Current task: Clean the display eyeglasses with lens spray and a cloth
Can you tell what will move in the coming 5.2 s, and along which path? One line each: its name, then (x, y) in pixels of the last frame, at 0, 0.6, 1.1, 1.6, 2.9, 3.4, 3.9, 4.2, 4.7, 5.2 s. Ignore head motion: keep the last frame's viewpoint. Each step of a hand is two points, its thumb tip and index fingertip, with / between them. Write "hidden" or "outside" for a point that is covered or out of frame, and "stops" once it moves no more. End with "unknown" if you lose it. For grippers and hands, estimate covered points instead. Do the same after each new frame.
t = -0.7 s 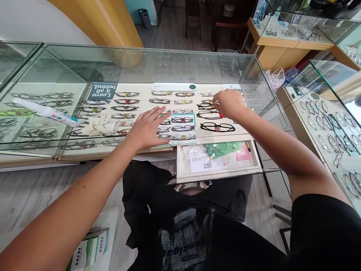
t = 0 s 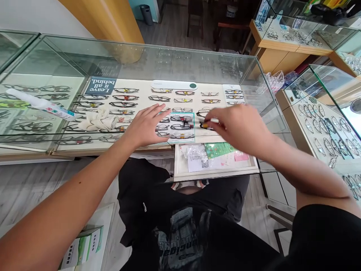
dark thin-framed glasses with yellow tag: (208, 125) hidden hidden hidden (212, 119) stops
thin-framed glasses with red tag: (204, 115) (204, 115) (204, 115) (204, 115) (200, 161) hidden hidden hidden hidden (213, 129)
thick black oval glasses: (216, 127) (216, 127) (216, 127) (216, 127) (216, 127) (216, 127) (216, 127) (216, 127) (214, 127) (212, 150)

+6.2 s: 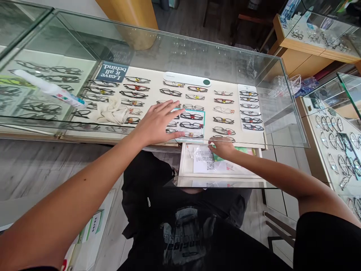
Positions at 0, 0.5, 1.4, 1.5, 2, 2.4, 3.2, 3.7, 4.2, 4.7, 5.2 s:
thin-framed glasses with orange tag: (192, 135) (192, 135) (192, 133) (192, 133) (191, 132) (187, 160) (236, 125) (237, 131) (241, 131) stops
dark slim-framed glasses: (191, 125) (191, 125) (191, 125) (191, 125) (191, 125) (191, 125) (191, 125) (191, 125) (191, 125) (190, 126) (186, 167)
left hand: (185, 135)/(186, 110) (164, 123)/(168, 110) (162, 123)/(166, 110) (162, 123)/(166, 110) (162, 123)/(166, 110) (162, 123)/(166, 109) (162, 122)/(166, 108) (161, 122)/(166, 109) (161, 123)/(166, 109) (161, 123)/(165, 110) (164, 123)/(166, 105)
right hand: (209, 146)/(210, 144) (192, 135)/(194, 131) (190, 134)/(193, 134) (190, 133)/(193, 134) (191, 132)/(192, 133) (190, 159)/(190, 160) (238, 122)/(237, 125) (241, 127)/(238, 127) (193, 140)/(193, 139) (192, 124)/(193, 126) (192, 165)/(192, 166)

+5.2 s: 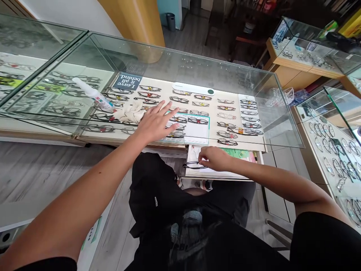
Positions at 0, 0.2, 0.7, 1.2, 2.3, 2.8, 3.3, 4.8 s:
dark slim-framed glasses: (195, 165) (205, 147) (239, 119) (244, 121) stops
black-framed glasses with red tag: (197, 120) (197, 120) (197, 120) (197, 120) (194, 142) (208, 141) (241, 108) (243, 112)
left hand: (177, 124)/(179, 108) (179, 123)/(179, 108) (201, 148)/(204, 131) (173, 124)/(176, 111) stops
right hand: (201, 163)/(200, 164) (217, 145)/(214, 147) (245, 118)/(243, 118) (203, 164)/(202, 162) (198, 141)/(198, 142) (218, 140)/(216, 140) (246, 110)/(245, 108) (201, 114)/(200, 113)

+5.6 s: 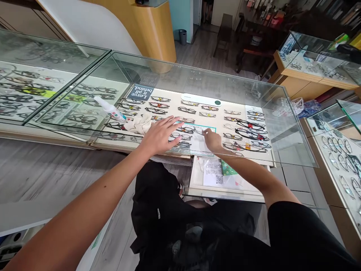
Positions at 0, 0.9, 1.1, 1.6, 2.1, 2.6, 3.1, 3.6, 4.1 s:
light thin metal glasses: (201, 132) (251, 113) (250, 112) (246, 114) (250, 117) stops
light metal glasses with yellow tag: (208, 114) (208, 114) (208, 114) (208, 114) (208, 114) (208, 114) (206, 115) (201, 127) (202, 177)
right hand: (204, 133)/(205, 133) (254, 115)/(254, 114) (254, 114)/(254, 112) (252, 113)/(251, 109) (202, 170)/(202, 170) (206, 123)/(204, 124) (210, 116)/(207, 118) (208, 126)/(206, 126) (208, 176)/(208, 175)

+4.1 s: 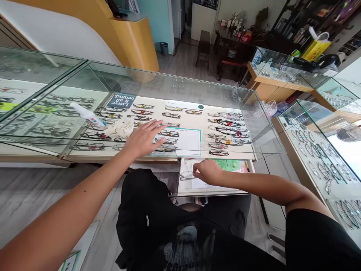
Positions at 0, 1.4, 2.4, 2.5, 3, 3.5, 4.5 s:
light metal glasses with yellow tag: (189, 176) (230, 110) stops
dark red glasses with yellow tag: (193, 112) (193, 112) (191, 113) (191, 113) (186, 116) (188, 165) (226, 102)
right hand: (195, 175)/(195, 174) (189, 161)/(186, 165) (195, 114)/(194, 115) (195, 114)/(194, 115) (192, 119)/(190, 119) (199, 164)/(195, 164) (232, 103)/(231, 101)

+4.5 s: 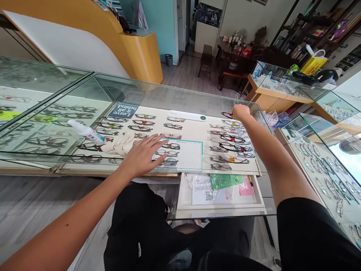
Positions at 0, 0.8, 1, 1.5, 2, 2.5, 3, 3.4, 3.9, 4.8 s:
dark red glasses with yellow tag: (230, 115) (233, 117) (233, 117) (233, 117) (233, 117) (233, 117) (233, 117) (233, 117) (230, 117) (194, 158)
shallow white wooden drawer: (220, 193) (220, 193) (222, 191) (220, 187) (220, 182) (211, 188) stops
hinged glass display case door: (230, 196) (228, 193) (225, 191) (218, 178) (216, 169) stops
left hand: (166, 156)/(170, 142) (164, 155)/(168, 145) (146, 168)/(151, 161) (150, 180)/(149, 179) (159, 173)/(159, 176) (173, 193)/(174, 187) (194, 187)/(195, 184) (228, 121)/(227, 122) (235, 117)/(229, 115) (197, 162)/(191, 164)
right hand: (235, 117)/(235, 114) (246, 202)/(253, 181) (242, 206)/(250, 184) (240, 186)/(260, 163) (247, 171)/(260, 154) (245, 167)/(260, 154) (244, 165)/(259, 154) (244, 165)/(258, 154) (242, 165)/(255, 154) (225, 186)/(226, 171)

